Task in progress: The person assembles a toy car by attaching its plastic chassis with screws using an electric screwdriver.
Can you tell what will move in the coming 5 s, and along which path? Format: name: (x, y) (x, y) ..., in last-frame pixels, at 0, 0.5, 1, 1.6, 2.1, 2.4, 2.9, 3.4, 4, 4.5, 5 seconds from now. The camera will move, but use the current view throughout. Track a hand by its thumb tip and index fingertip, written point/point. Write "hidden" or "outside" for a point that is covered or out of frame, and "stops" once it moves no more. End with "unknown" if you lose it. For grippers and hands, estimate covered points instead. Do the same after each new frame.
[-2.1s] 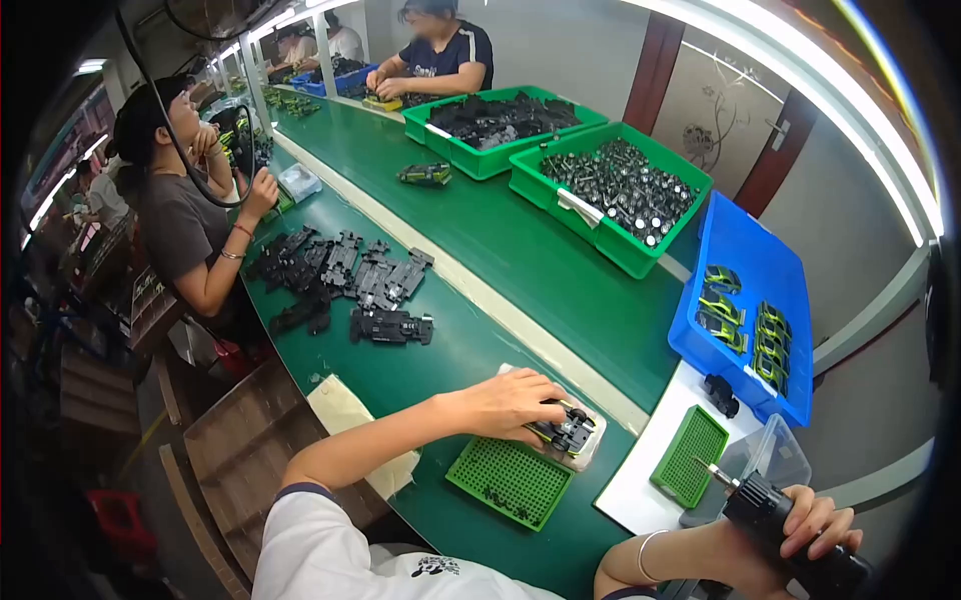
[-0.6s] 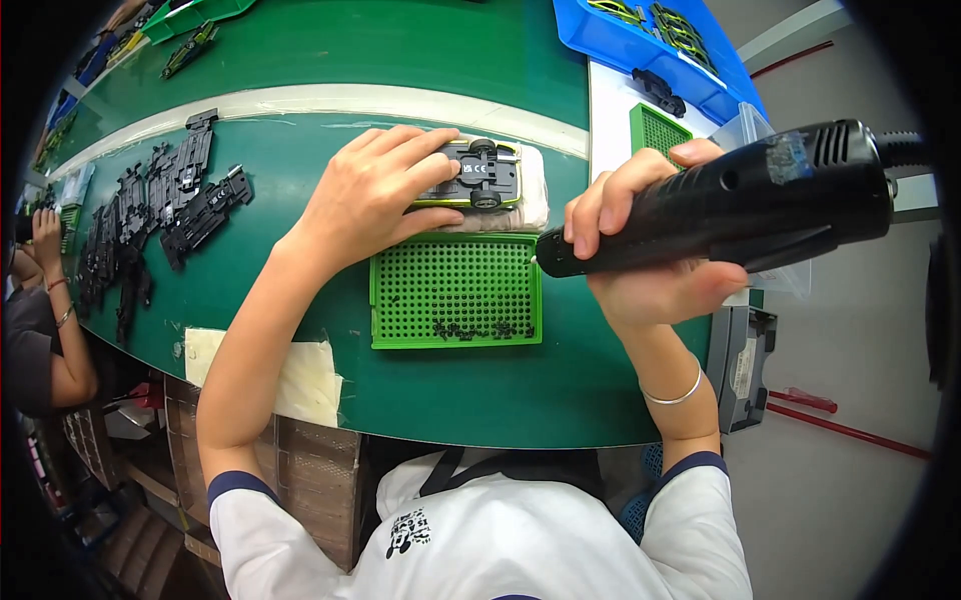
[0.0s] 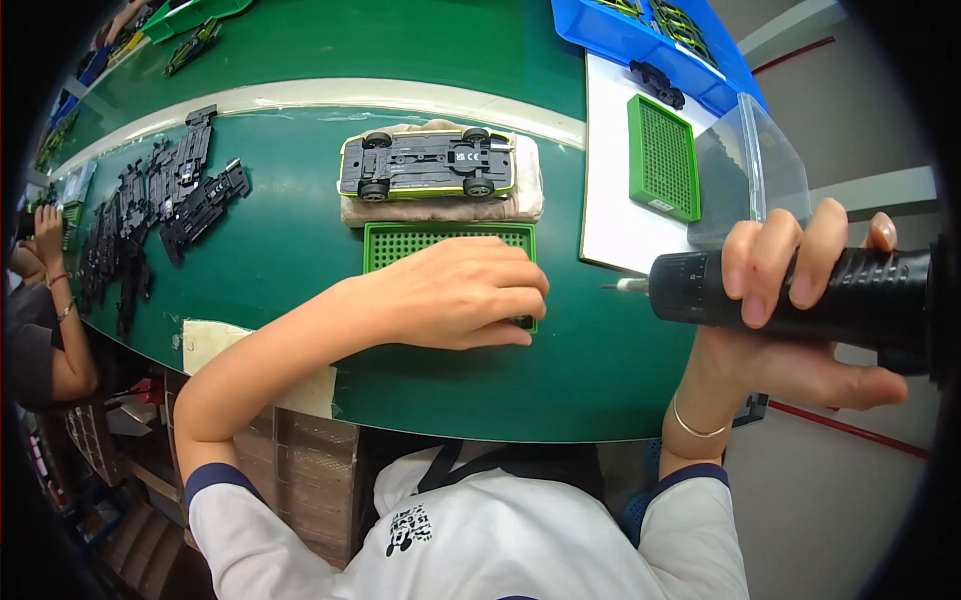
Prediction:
black electric screwdriver: (803, 292) (719, 448) (686, 508) (682, 509) (709, 443) (718, 429) (713, 224) (630, 148) (736, 102) (667, 30) (646, 48)
green perforated screw tray: (449, 262) (449, 262) (449, 262) (449, 262) (439, 330) (459, 328) (453, 309) (449, 319) stops
left hand: (515, 335)/(527, 311) (498, 343)/(532, 322) (478, 350)/(507, 331) (451, 304)/(474, 294) (502, 269)/(498, 262) (441, 249)/(437, 243) (509, 438)/(507, 337) (429, 199)/(432, 152) (429, 215)/(437, 174) unknown
right hand: (887, 429)/(882, 218) (725, 474)/(718, 428) (689, 508)/(661, 492) (737, 515)/(640, 506) (675, 518)/(734, 396) (714, 508)/(741, 361) (778, 387)/(705, 83) (694, 300)/(561, 79) (854, 309)/outside (742, 127)/(568, 8) (751, 138)/(581, 8)

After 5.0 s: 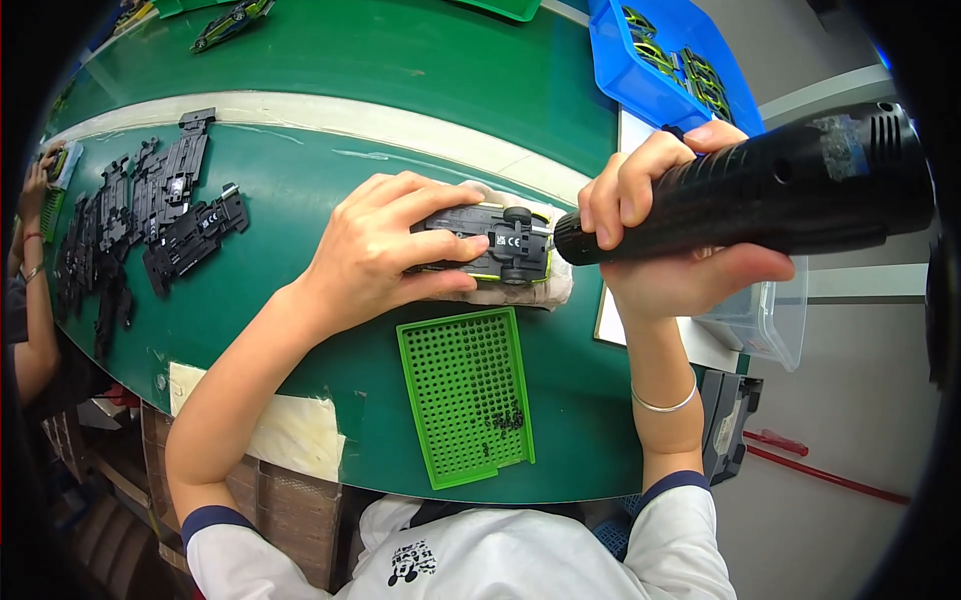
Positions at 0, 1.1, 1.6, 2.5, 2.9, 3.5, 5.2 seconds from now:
black electric screwdriver: (743, 195) (690, 277) (669, 155) (464, 0) (885, 203) (885, 360) hidden
lime green toy car: (468, 243) (472, 238) (463, 236) (437, 247) (455, 236) (225, 16) (89, 432)
left hand: (459, 286)/(470, 248) (450, 280)/(465, 223) (389, 277)/(368, 242) (395, 282)/(373, 249) (401, 280)/(394, 183) (219, 56)/(251, 1) (99, 407)/(74, 402)
right hand: (802, 306)/(691, 125) (735, 421)/(619, 225) (870, 467)/outside (532, 136)/(365, 52) unknown

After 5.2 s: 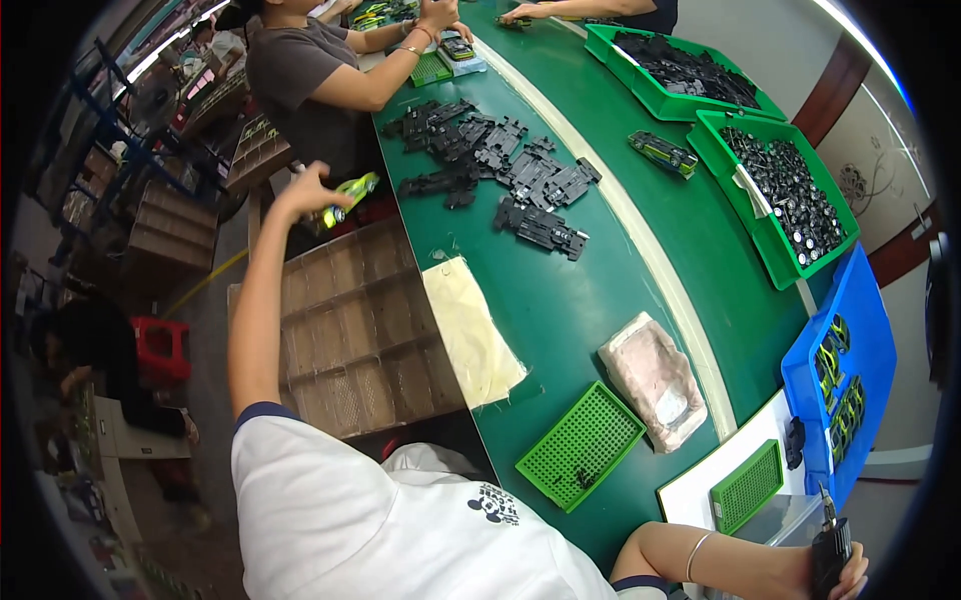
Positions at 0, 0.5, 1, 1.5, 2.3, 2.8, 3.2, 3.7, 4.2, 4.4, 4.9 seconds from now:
black electric screwdriver: hidden (827, 549) (831, 574) (835, 554) (739, 469) (735, 456) (769, 489) (795, 431) (792, 426) (795, 426) (740, 458)
lime green toy car: (345, 199) (371, 271) hidden hidden (392, 262) stops
lime green toy car: (662, 154) (662, 154) (662, 154) (700, 257) (662, 381) stops
left hand: (360, 201)/(339, 173) (365, 241)/(346, 235) (623, 171)/(629, 147) (668, 263)/(684, 245) (640, 394)/(663, 376) stops

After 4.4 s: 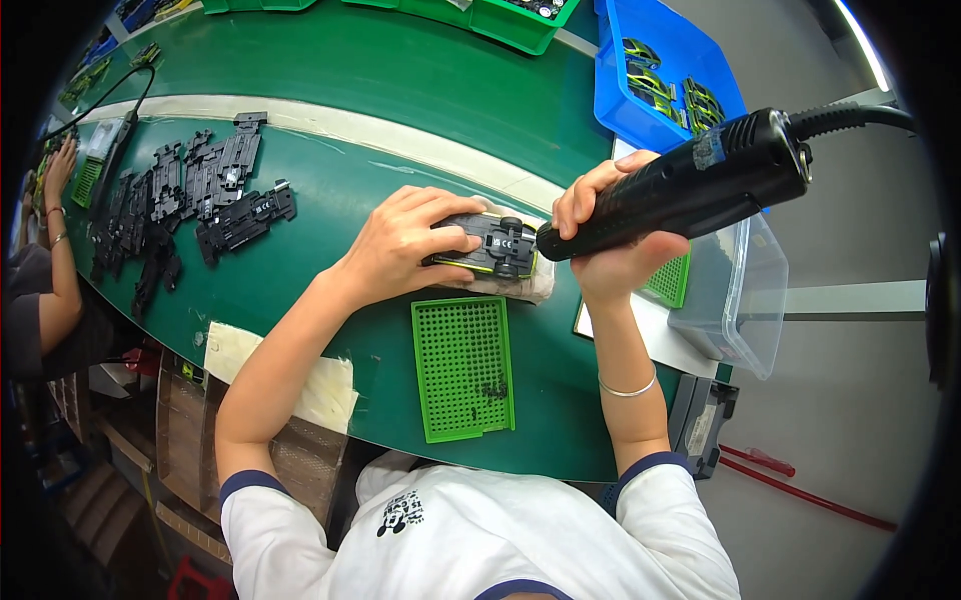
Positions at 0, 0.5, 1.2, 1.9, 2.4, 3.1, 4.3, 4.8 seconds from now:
black electric screwdriver: (676, 186) (632, 273) (665, 262) (449, 85) (458, 69) (842, 312) (833, 295) (828, 273)
lime green toy car: (475, 244) (479, 243) (461, 239) (456, 252) (461, 248) (384, 42) (350, 84) (348, 76)
left hand: (462, 277)/(463, 244) (463, 273)/(466, 240) (406, 269)/(395, 233) (413, 268)/(398, 239) (414, 267)/(402, 229) (362, 63)/outside (320, 96)/(359, 43) (322, 87)/(350, 39)
right hand: (698, 257)/(618, 159) (660, 367)/(581, 242) (702, 380)/(605, 207) (405, 161)/(398, 136) (418, 171)/(393, 128) (886, 379)/(884, 285) (895, 353)/(882, 274) (896, 324)/(872, 244)

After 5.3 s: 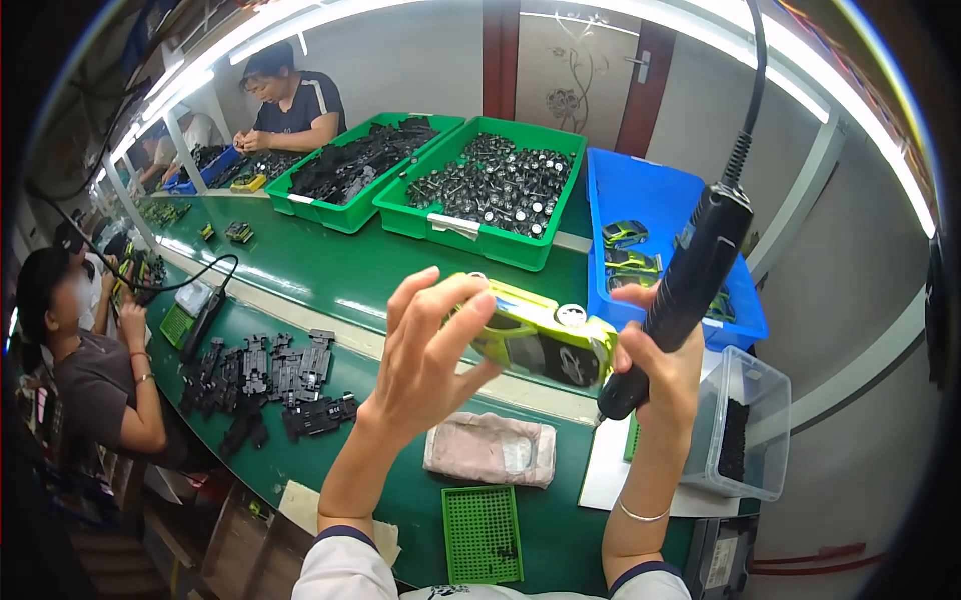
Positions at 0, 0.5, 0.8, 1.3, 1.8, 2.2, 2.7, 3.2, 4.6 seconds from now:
black electric screwdriver: (679, 297) (689, 311) (731, 338) (773, 397) (736, 368) (759, 405) (739, 355) (644, 293) (757, 400)
lime green toy car: (533, 337) (514, 336) (517, 355) (544, 388) (540, 391) (553, 389) (557, 351) (515, 287) (258, 323)
left hand: (496, 349)/(494, 291) (488, 365)/(508, 345) (505, 413)/(511, 434) (528, 406)/(504, 321) (509, 420)/(491, 363) (515, 429)/(504, 367) (533, 417)/(515, 327) (504, 309)/(484, 257) (251, 348)/(241, 296)
right hand: (622, 329)/(644, 291) (590, 376)/(639, 315) (608, 411)/(670, 329) (616, 411)/(698, 356) (585, 413)/(664, 354) (600, 411)/(688, 360) (590, 377)/(646, 334) (561, 328)/(606, 290) (833, 386)/(811, 354)

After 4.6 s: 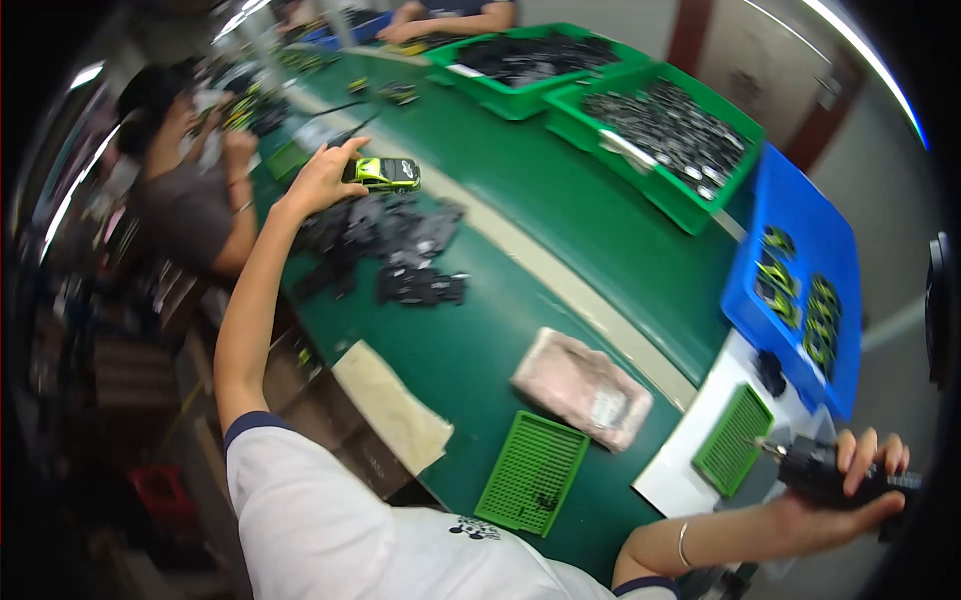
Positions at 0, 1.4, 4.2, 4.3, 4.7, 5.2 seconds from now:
black electric screwdriver: (841, 477) (851, 525) hidden hidden hidden hidden
left hand: (364, 196)/(371, 142) (281, 305)/(272, 302) (571, 596)/(590, 581) (575, 582)/(601, 571) outside unknown

